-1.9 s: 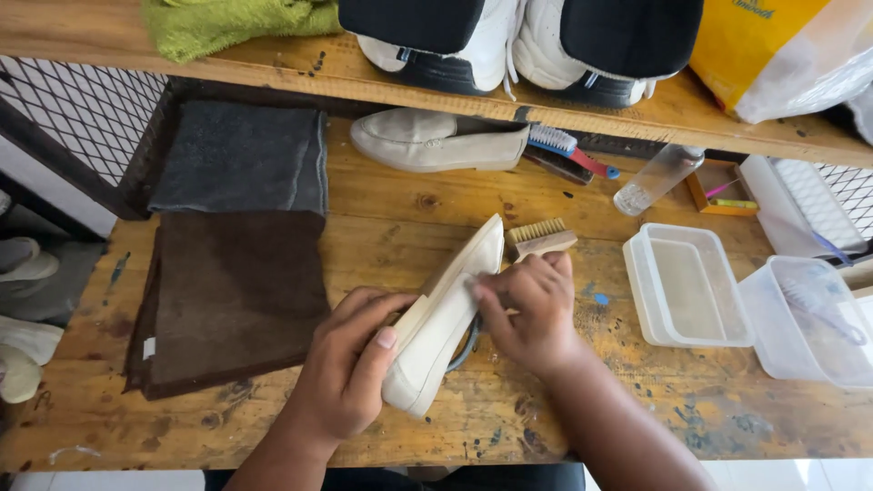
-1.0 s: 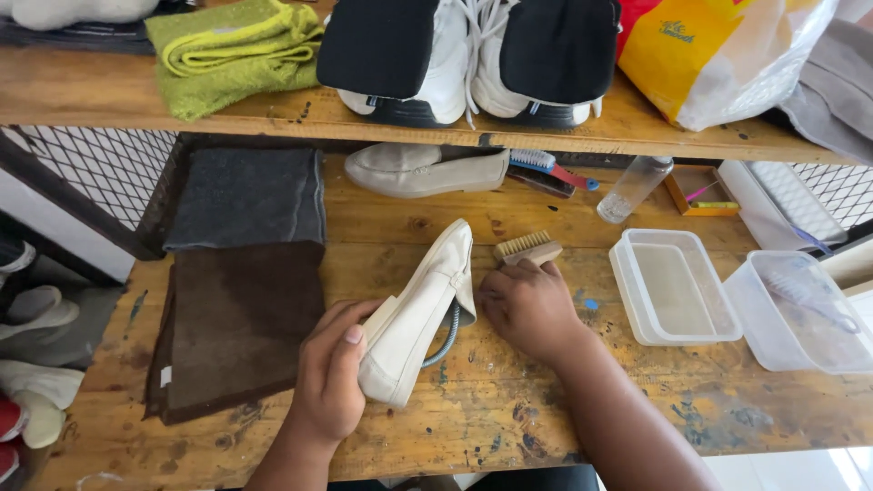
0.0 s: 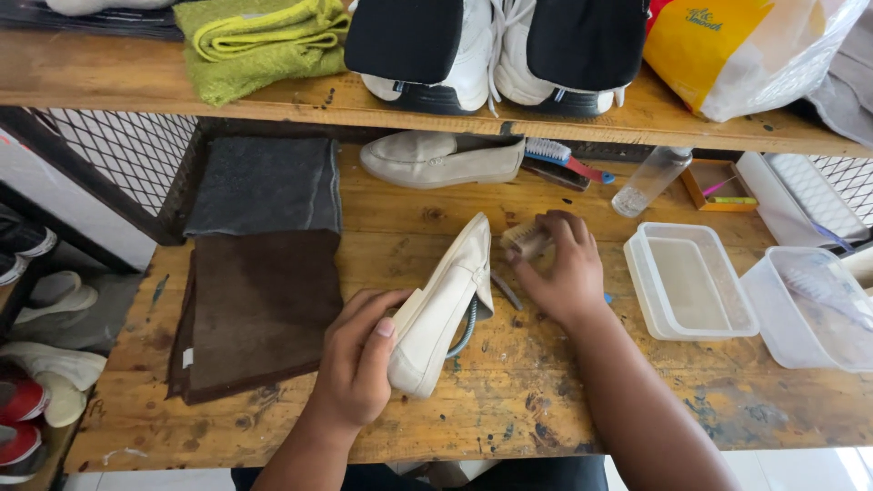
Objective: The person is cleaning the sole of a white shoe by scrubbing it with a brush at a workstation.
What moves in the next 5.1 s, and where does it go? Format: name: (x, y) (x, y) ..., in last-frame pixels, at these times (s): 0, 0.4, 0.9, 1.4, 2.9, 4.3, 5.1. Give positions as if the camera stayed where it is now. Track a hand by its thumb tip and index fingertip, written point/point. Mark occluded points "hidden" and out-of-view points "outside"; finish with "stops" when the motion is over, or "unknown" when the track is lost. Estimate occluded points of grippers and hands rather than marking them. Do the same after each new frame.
wooden scrub brush: (528, 241) (467, 306) (497, 280) (509, 265) (451, 401) (438, 372) (442, 384)
left hand: (387, 321)/(413, 291) (388, 319)/(412, 294) (398, 324)/(420, 294) (406, 330)/(422, 297) (392, 324)/(416, 293) stops
right hand: (511, 255)/(540, 220) (483, 293)/(480, 314) (492, 280)/(502, 223) (498, 270)/(513, 215) (476, 463)/(443, 378) (451, 420)/(436, 355) (462, 444)/(447, 364)

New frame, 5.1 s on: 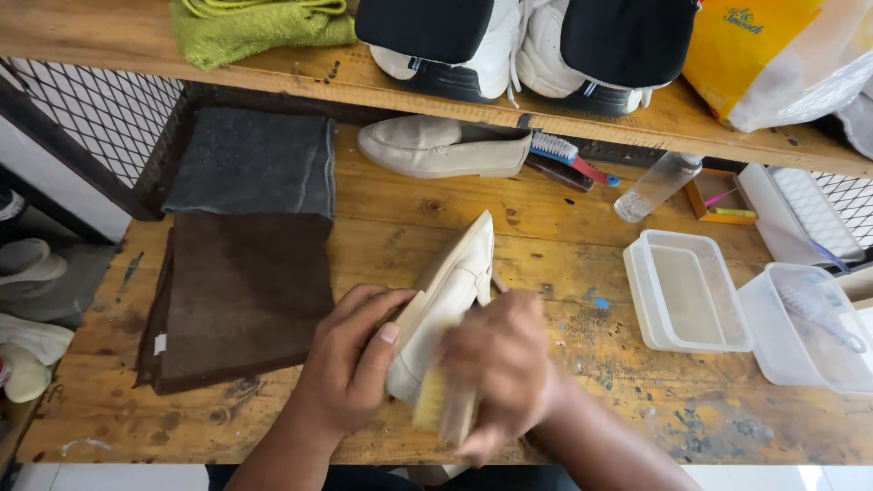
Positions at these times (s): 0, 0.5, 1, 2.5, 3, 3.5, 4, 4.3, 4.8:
wooden scrub brush: (445, 397) (455, 360) (543, 246) stops
left hand: (392, 324)/(412, 291) (406, 335)/(425, 299) (391, 323)/(415, 293) stops
right hand: (462, 461)/(447, 371) (468, 357)/(460, 338) (528, 253)/(548, 229) (459, 337)/(469, 268) (461, 346)/(468, 276) (456, 350)/(467, 279) (450, 366)/(465, 288) (447, 384)/(456, 295) (448, 412)/(448, 315)

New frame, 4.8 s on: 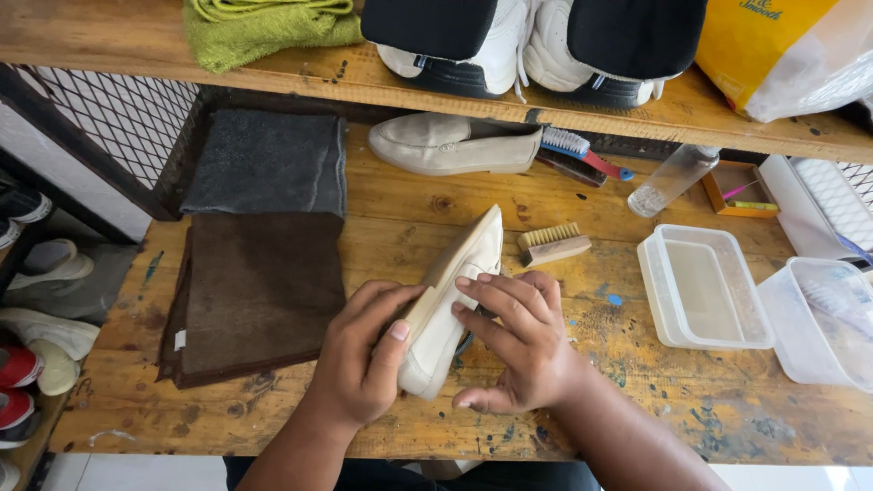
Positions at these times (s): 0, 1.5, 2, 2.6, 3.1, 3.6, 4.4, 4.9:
right hand: (456, 408)/(457, 311) (453, 470)/(429, 371) (492, 359)/(489, 285) (480, 351)/(483, 283) (465, 380)/(467, 298) (458, 428)/(448, 337) (477, 362)/(478, 288) (469, 354)/(479, 278)

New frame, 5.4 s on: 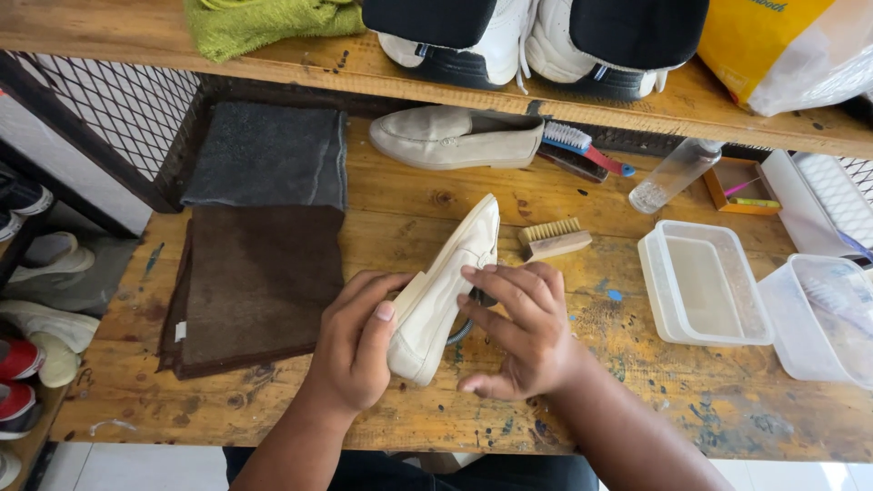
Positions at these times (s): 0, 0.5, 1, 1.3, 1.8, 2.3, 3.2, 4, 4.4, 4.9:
left hand: (388, 304)/(419, 277) (388, 304)/(419, 278) (389, 305)/(420, 278) (388, 304)/(422, 280) (386, 303)/(417, 276) (388, 304)/(419, 279) (399, 310)/(422, 280) stops
right hand: (459, 390)/(459, 303) (457, 447)/(437, 346) (464, 421)/(443, 334) (462, 435)/(430, 341) (457, 387)/(436, 301) (471, 334)/(465, 253) (481, 322)/(472, 253) (475, 333)/(473, 267) (470, 351)/(466, 279) (463, 411)/(445, 318)

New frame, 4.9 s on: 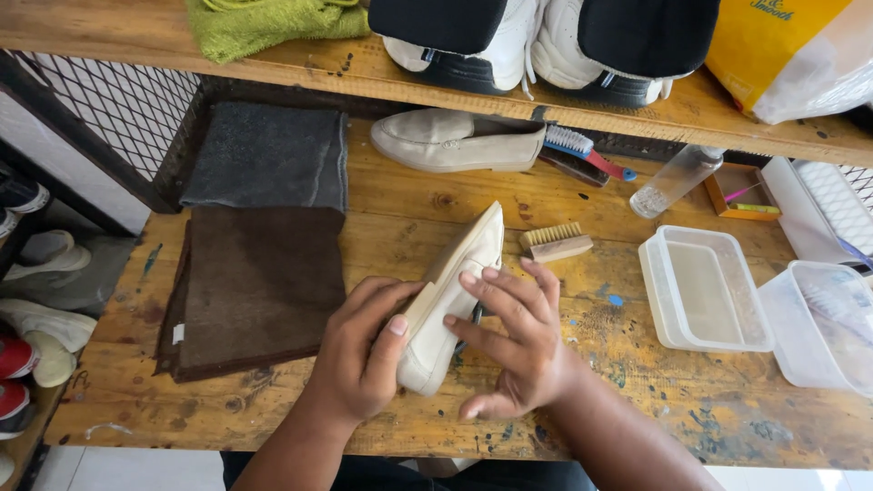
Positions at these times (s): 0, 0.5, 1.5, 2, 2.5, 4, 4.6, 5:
white loafer with shoe tree: (447, 300) (447, 296) (414, 251) (387, 252) (373, 268) (406, 225) (401, 240) (391, 249)
small gray-brown eraser strip: (509, 273) (509, 273) (509, 273) hidden hidden (532, 261) (523, 269) (518, 269)
left hand: (401, 317)/(423, 284) (398, 313)/(421, 283) (393, 302)/(396, 273) (435, 325)/(382, 266) (462, 327)/(459, 294) (457, 280)/(461, 252) (468, 290)/(470, 254) (477, 288)/(473, 251)
right hand: (464, 419)/(447, 324) (456, 468)/(422, 364) (491, 336)/(498, 315) (475, 333)/(498, 308) (509, 300)/(509, 282) (536, 262)/(533, 250) (520, 286)/(521, 264) (513, 286)/(520, 267)

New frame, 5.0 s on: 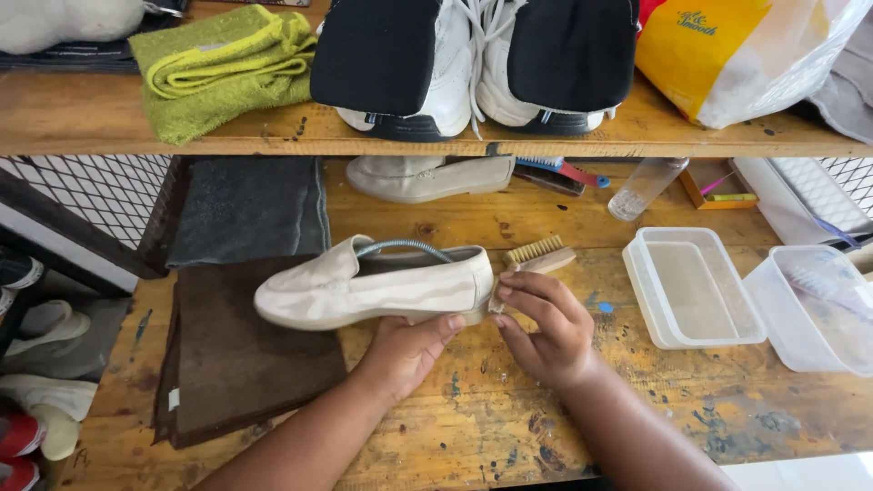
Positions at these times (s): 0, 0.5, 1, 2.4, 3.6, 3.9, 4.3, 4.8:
white loafer with shoe tree: (375, 289) (361, 300) (356, 301) (351, 296) (351, 293) (350, 296) (351, 291) (354, 287)
small gray-brown eraser strip: (496, 299) (482, 302) (497, 288) (487, 280) (488, 290) (478, 299) (472, 297) (525, 276)
left hand: (463, 317)/(456, 280) (468, 313)/(455, 268) (468, 314)/(448, 260) (462, 305)/(447, 267) (471, 300)/(451, 272) (467, 297)/(454, 276) (470, 292)/(456, 275) (467, 294)/(459, 285)
right hand: (496, 314)/(499, 295) (483, 312)/(482, 298) (502, 290)/(502, 278) (487, 278)/(489, 272) (490, 291)/(493, 282) (478, 304)/(483, 296) (472, 300)/(476, 295) (536, 282)/(529, 277)

